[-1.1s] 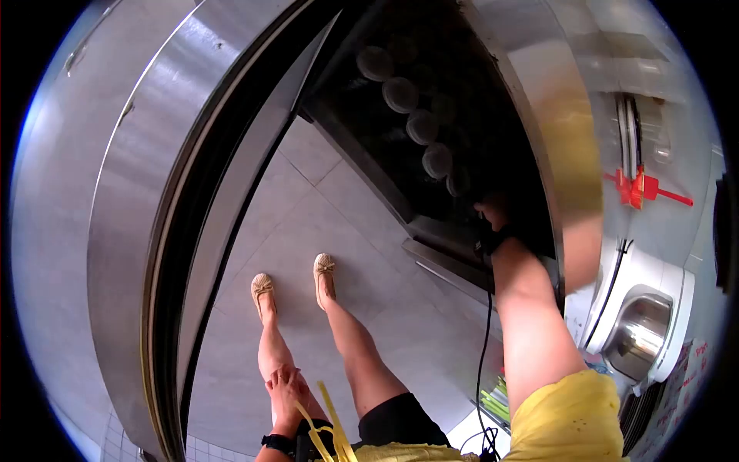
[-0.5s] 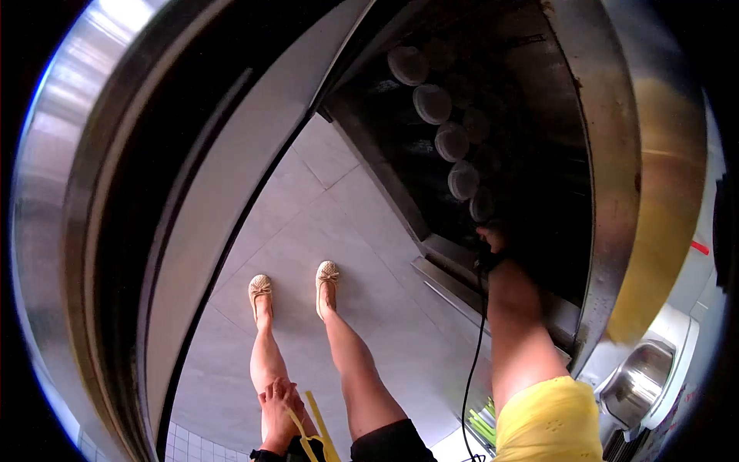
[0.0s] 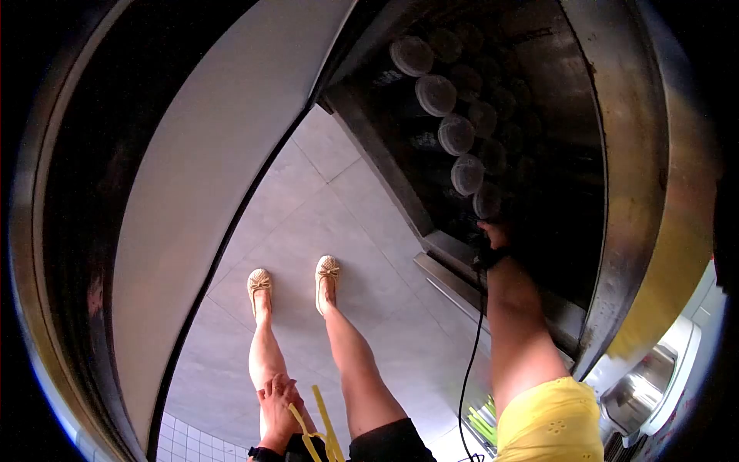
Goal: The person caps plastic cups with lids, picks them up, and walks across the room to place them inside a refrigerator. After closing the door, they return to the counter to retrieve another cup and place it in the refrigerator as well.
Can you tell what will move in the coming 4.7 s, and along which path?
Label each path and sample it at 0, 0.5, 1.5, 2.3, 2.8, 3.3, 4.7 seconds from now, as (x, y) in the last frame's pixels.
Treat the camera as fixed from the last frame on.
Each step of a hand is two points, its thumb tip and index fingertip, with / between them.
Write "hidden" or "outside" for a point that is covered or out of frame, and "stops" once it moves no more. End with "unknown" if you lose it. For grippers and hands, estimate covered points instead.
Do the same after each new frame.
left hand: (299, 401)/(293, 384) (297, 401)/(291, 385) outside unknown
right hand: (480, 223)/(508, 228) (483, 221)/(501, 221) outside unknown

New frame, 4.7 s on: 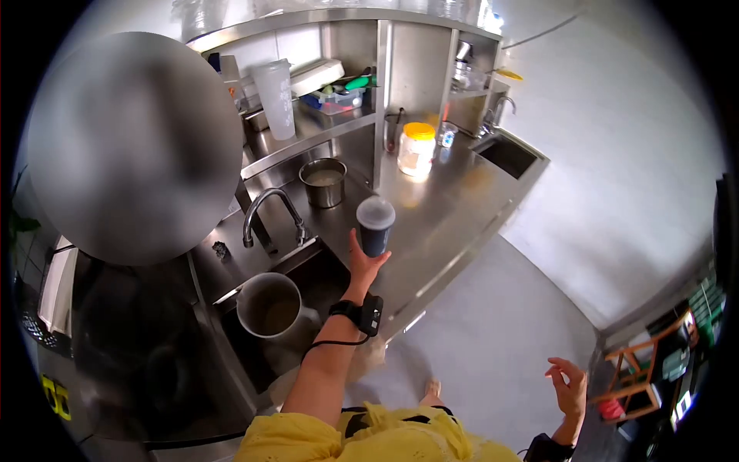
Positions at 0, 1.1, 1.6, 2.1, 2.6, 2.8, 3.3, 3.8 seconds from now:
lidded plastic cup of dark drink: (374, 225) outside hidden hidden hidden hidden hidden hidden
left hand: (387, 253)/(353, 229) outside unknown
right hand: (555, 371)/(553, 361) (376, 459)/outside unknown

